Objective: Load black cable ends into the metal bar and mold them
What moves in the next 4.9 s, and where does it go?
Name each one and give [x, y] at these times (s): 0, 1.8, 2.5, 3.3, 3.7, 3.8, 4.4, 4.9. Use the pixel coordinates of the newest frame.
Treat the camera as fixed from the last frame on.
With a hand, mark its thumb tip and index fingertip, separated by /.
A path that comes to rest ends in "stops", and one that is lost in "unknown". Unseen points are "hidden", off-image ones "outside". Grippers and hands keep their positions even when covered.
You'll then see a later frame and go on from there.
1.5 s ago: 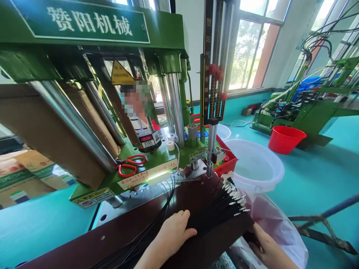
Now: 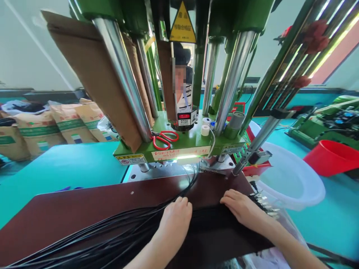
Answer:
small bunch of black cables: hidden [250, 208] [267, 218] [270, 223] [290, 234] [281, 233] [282, 223] [250, 228]
large bundle of black cables: [202, 220] hidden [215, 220] [201, 223] [193, 225] stops
right hand: [228, 200]/[223, 205] [277, 195]/[261, 179] [272, 206]/[265, 205] [272, 216]/[258, 198] [270, 231]/[247, 231] [271, 229]/[248, 221] [285, 198]/[263, 188] [245, 202]/[226, 187]

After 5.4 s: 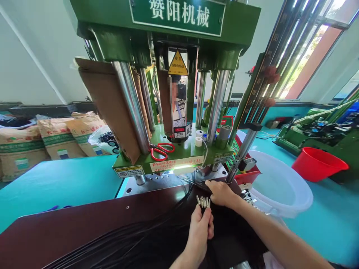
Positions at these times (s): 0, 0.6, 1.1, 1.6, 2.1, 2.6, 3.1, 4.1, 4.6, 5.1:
slotted metal bar: [203, 183] [236, 211] [232, 208] [234, 210] [235, 213] [237, 210] [236, 209] [235, 211] [229, 213] [230, 212]
small bunch of black cables: [203, 214] [224, 231] [228, 233] [227, 225] [227, 226] [225, 225] hidden hidden [221, 229] [220, 232]
left hand: [213, 204]/[208, 213] [239, 226]/[230, 232] [241, 230]/[235, 238] [237, 223]/[230, 224] [236, 228]/[232, 230] [232, 210]/[224, 214] unknown
right hand: [215, 195]/[207, 188] [244, 217]/[232, 209] [241, 221]/[232, 209] [243, 218]/[235, 207] [242, 220]/[233, 207] [245, 219]/[237, 207] [245, 220]/[236, 207] [244, 221]/[235, 209] [239, 225]/[230, 211] [242, 224]/[233, 211]

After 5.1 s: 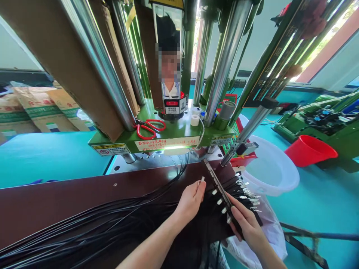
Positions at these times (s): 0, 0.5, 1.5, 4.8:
slotted metal bar: [222, 194] [216, 197] [214, 200] hidden
black cable bunch with molded ends: [180, 173] [180, 173] [180, 173] [176, 153]
left hand: [204, 181]/[201, 194] [210, 189]/[201, 201] [199, 183]/[195, 189] [179, 144]/[183, 141]
right hand: [231, 206]/[224, 192] [228, 209]/[220, 195] [227, 209]/[217, 197] unknown

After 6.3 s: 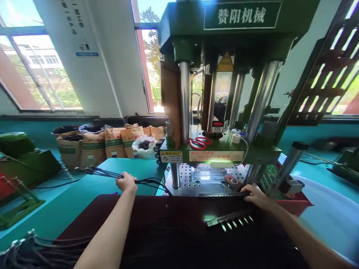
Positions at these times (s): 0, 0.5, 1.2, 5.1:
slotted metal bar: [229, 217] [230, 216] [214, 175] hidden
small bunch of black cables: [239, 238] [239, 239] [227, 201] [219, 185]
black cable bunch with molded ends: [129, 180] [151, 181] [154, 181] [154, 181]
left hand: [127, 170]/[127, 172] [161, 178]/[157, 180] [243, 216]/[239, 217] [206, 170]/[207, 171]
right hand: [245, 198]/[241, 193] [259, 214]/[246, 213] [228, 174]/[229, 175] [214, 169]/[212, 167]

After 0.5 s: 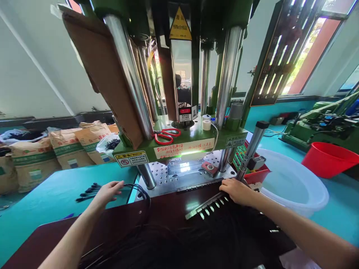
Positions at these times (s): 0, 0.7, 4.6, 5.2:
slotted metal bar: [206, 204] [189, 166] hidden hidden
small bunch of black cables: [215, 224] [201, 192] [195, 175] [192, 176]
left hand: [129, 183]/[124, 185] [218, 201]/[216, 202] [182, 162]/[184, 162] [184, 162]/[187, 161]
right hand: [233, 192]/[222, 193] [204, 162]/[206, 162] [190, 159]/[189, 157] [190, 161]/[189, 164]

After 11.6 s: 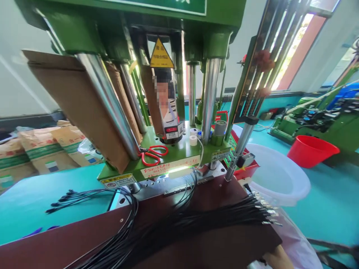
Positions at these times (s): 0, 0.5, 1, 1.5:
large bundle of black cables: [196, 220] [196, 220] [207, 217] [209, 211]

